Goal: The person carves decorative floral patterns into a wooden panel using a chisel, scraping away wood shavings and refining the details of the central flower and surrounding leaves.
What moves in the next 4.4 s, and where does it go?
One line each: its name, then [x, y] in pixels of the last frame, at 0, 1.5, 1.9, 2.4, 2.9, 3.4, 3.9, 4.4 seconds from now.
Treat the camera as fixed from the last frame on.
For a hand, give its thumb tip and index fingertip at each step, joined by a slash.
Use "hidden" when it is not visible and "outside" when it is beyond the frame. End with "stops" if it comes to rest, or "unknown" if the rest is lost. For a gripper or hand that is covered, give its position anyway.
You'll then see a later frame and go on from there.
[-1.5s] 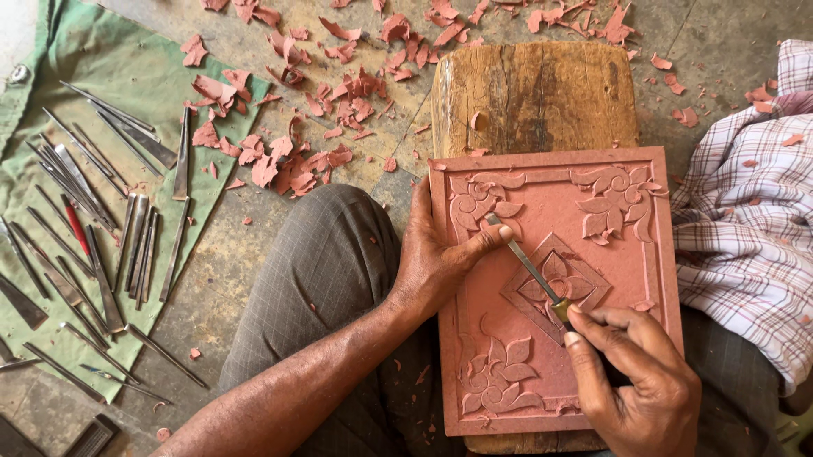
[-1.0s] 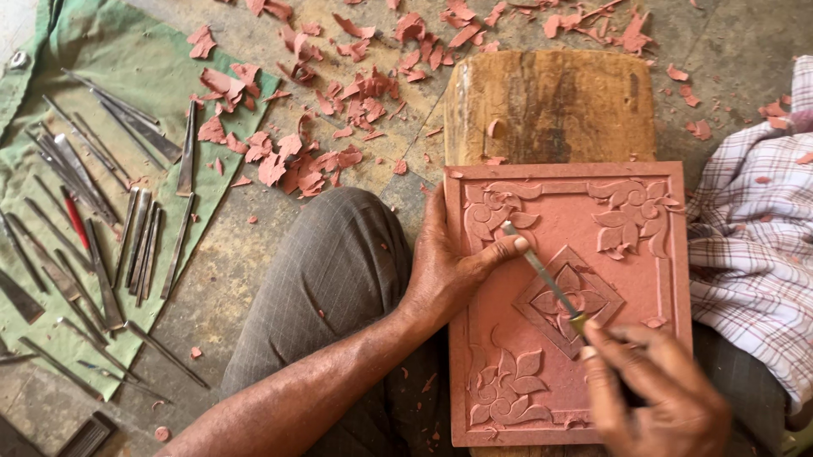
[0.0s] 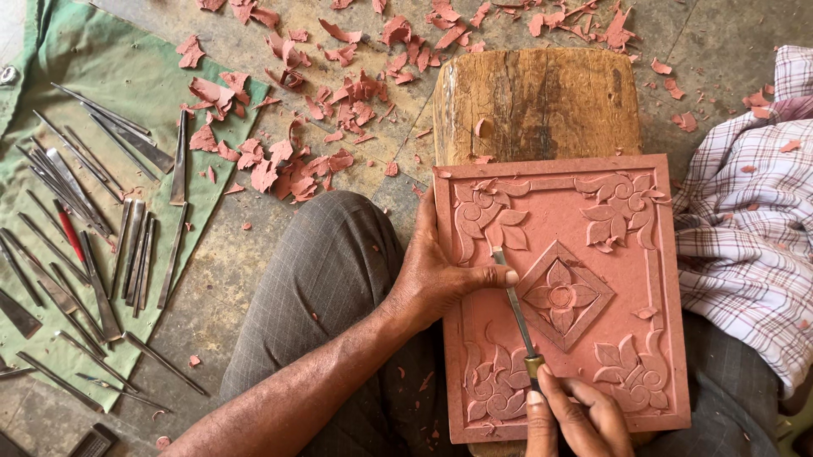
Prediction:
chisel with dark handle and brass ferrule: [527, 343] [528, 329] [560, 313] [531, 338] [526, 309] [527, 337] [524, 309] [527, 334]
left hand: [512, 276]/[451, 177] [508, 262]/[453, 176] [508, 271]/[450, 172] [508, 269]/[453, 174] [502, 247]/[454, 177] [509, 273]/[453, 173] [503, 247]/[455, 177] [506, 264]/[450, 171]
right hand: [533, 397]/[544, 370] [539, 378]/[547, 351] [568, 373]/[577, 344] [539, 389]/[549, 363] [541, 361]/[547, 333] [535, 390]/[547, 362] [536, 362]/[544, 332] [537, 385]/[545, 356]

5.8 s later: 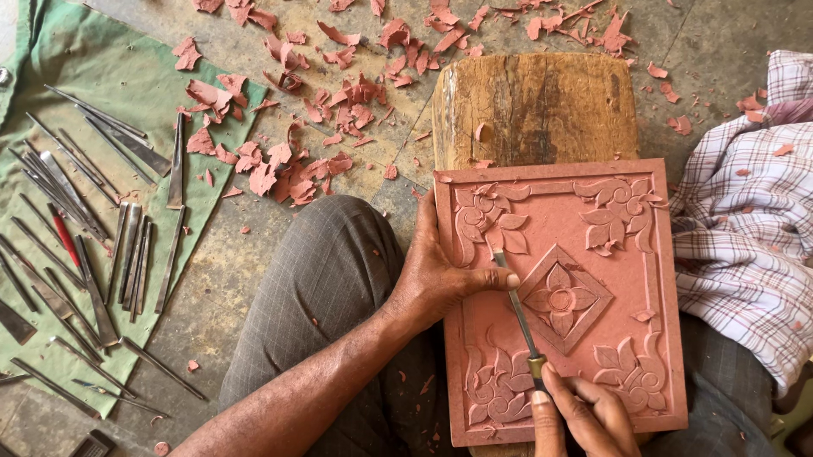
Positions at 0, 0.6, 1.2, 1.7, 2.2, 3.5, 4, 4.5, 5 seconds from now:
chisel with dark handle and brass ferrule: [530, 343] [544, 334] [528, 327] [531, 330] [708, 295] [574, 328] [537, 328] [534, 323] [697, 339]
reddish carved floral panel: [560, 300] [560, 298] [558, 292] [556, 299] [547, 299] [604, 297] [586, 300] [581, 298] [595, 314]
left hand: [514, 278]/[455, 179] [516, 284]/[457, 180] [512, 266]/[454, 180] [509, 269]/[456, 185] [480, 231]/[441, 197] [554, 285]/[459, 181] [534, 271]/[479, 188] [526, 265]/[478, 194] [525, 318]/[447, 251]
right hand: [538, 395]/[551, 367] [551, 388]/[563, 362] [546, 386]/[556, 359] [547, 383]/[554, 351] [670, 332]/[681, 327] [577, 377]/[601, 346] [544, 375]/[555, 348] [544, 370]/[554, 343] [678, 362]/[684, 342]

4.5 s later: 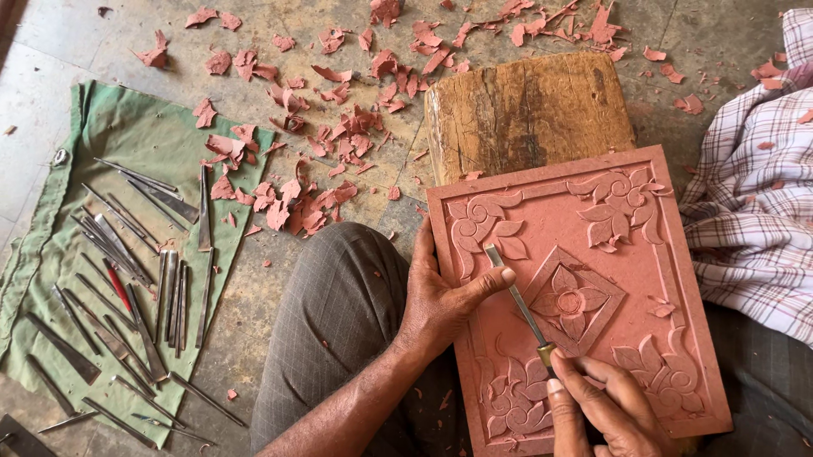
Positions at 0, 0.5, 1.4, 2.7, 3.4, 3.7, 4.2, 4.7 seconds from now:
chisel with dark handle and brass ferrule: [537, 334] [703, 337] outside outside [704, 236] [708, 244] [715, 245] [716, 241]
reddish carved floral panel: [572, 302] [591, 319] [612, 314] [551, 217] [540, 222] stops
worn wooden work block: [550, 250] [550, 250] [550, 250] [582, 192] [592, 197] stops
left hand: [507, 273]/[460, 208] [515, 328]/[438, 267] [569, 422]/[470, 326] [429, 136]/[399, 169] [659, 190]/[505, 76] [654, 187]/[508, 81] [651, 182]/[510, 79] [650, 179]/[509, 78]
right hand: [553, 384]/[559, 354] [684, 363]/[691, 341] [775, 241]/[758, 241] outside [728, 302]/[737, 249] [729, 300]/[736, 259] [752, 301]/[753, 268] [757, 292]/[759, 262]

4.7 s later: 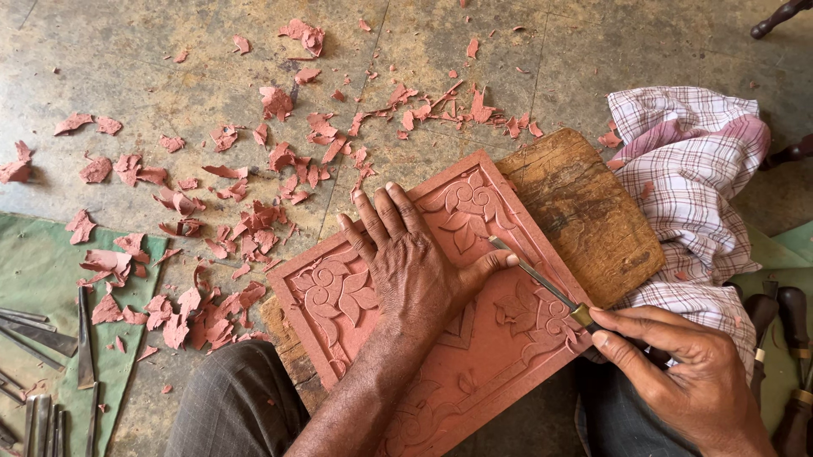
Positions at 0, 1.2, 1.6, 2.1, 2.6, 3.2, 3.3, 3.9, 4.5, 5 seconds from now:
chisel with dark handle and brass ferrule: [569, 305] [526, 312] [522, 310] [545, 303] [570, 301] [558, 306] [547, 306] [507, 312] stops
left hand: [510, 261]/[387, 188] [496, 253]/[391, 188] [495, 247]/[389, 188] [512, 261]/[389, 187] [511, 257]/[389, 189] [504, 254]/[388, 188] [497, 252]/[389, 188] [482, 233]/[390, 190] [482, 231]/[390, 188] [488, 241]/[389, 190]
right hand: [605, 345]/[600, 319] [537, 346]/[545, 326] [531, 342]/[539, 322] [571, 342]/[569, 326] [605, 336]/[602, 321] [585, 341]/[580, 330] [573, 345]/[568, 336] [511, 348]/[521, 329] [501, 348]/[510, 330] [507, 349]/[515, 330]

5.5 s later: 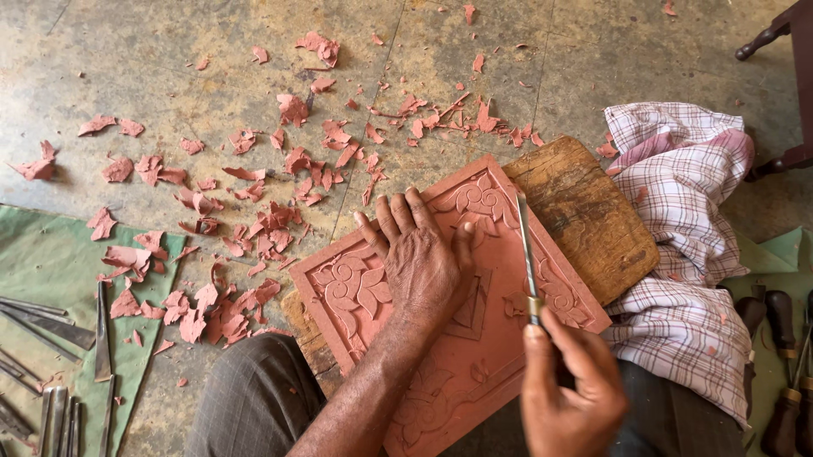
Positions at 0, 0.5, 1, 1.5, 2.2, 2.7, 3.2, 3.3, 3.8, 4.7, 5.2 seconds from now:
chisel with dark handle and brass ferrule: [533, 294] [561, 297] [577, 289] [559, 302] [500, 314] [497, 297] [539, 315] [544, 314] [547, 311] [489, 306] [504, 311]
left hand: [474, 223]/[405, 190] [516, 253]/[402, 192] [518, 255]/[402, 191] [506, 252]/[404, 191] [484, 232]/[405, 190] [474, 226]/[406, 190] [512, 257]/[406, 194] [514, 258]/[406, 194] [510, 253]/[407, 193] [480, 234]/[405, 192] [486, 240]/[406, 192]
right hand: [535, 334]/[545, 312] [593, 333]/[588, 319] [609, 318]/[602, 299] [581, 335]/[579, 324] [501, 345]/[508, 331] [492, 326]/[505, 310] [554, 351]/[556, 332] [565, 351]/[564, 335] [568, 345]/[567, 335] [488, 335]/[497, 322] [510, 345]/[520, 327]

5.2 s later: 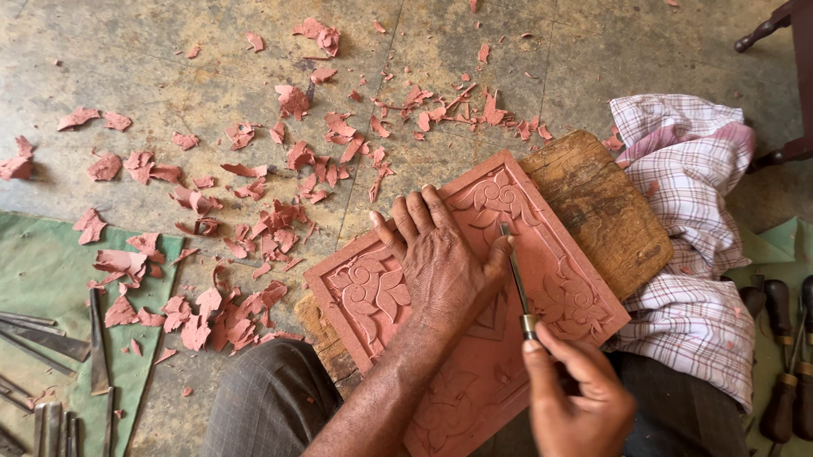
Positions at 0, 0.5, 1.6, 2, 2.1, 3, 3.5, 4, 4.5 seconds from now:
chisel with dark handle and brass ferrule: [525, 310] [536, 309] [536, 308] [525, 302] [518, 299] [531, 306] [562, 288] [536, 311] [547, 298]
left hand: [503, 237]/[420, 190] [507, 241]/[421, 191] [509, 241]/[425, 192] [503, 236]/[424, 193] [503, 232]/[424, 192] [508, 238]/[426, 192] [476, 233]/[424, 191] [512, 243]/[425, 192] [498, 221]/[426, 191]
right hand: [532, 343]/[542, 325] [546, 343]/[549, 327] [545, 343]/[551, 324] [528, 330]/[534, 315] [520, 328]/[527, 313] [539, 337]/[543, 321] [548, 331]/[560, 307] [548, 348]/[550, 328] [548, 339]/[555, 320]

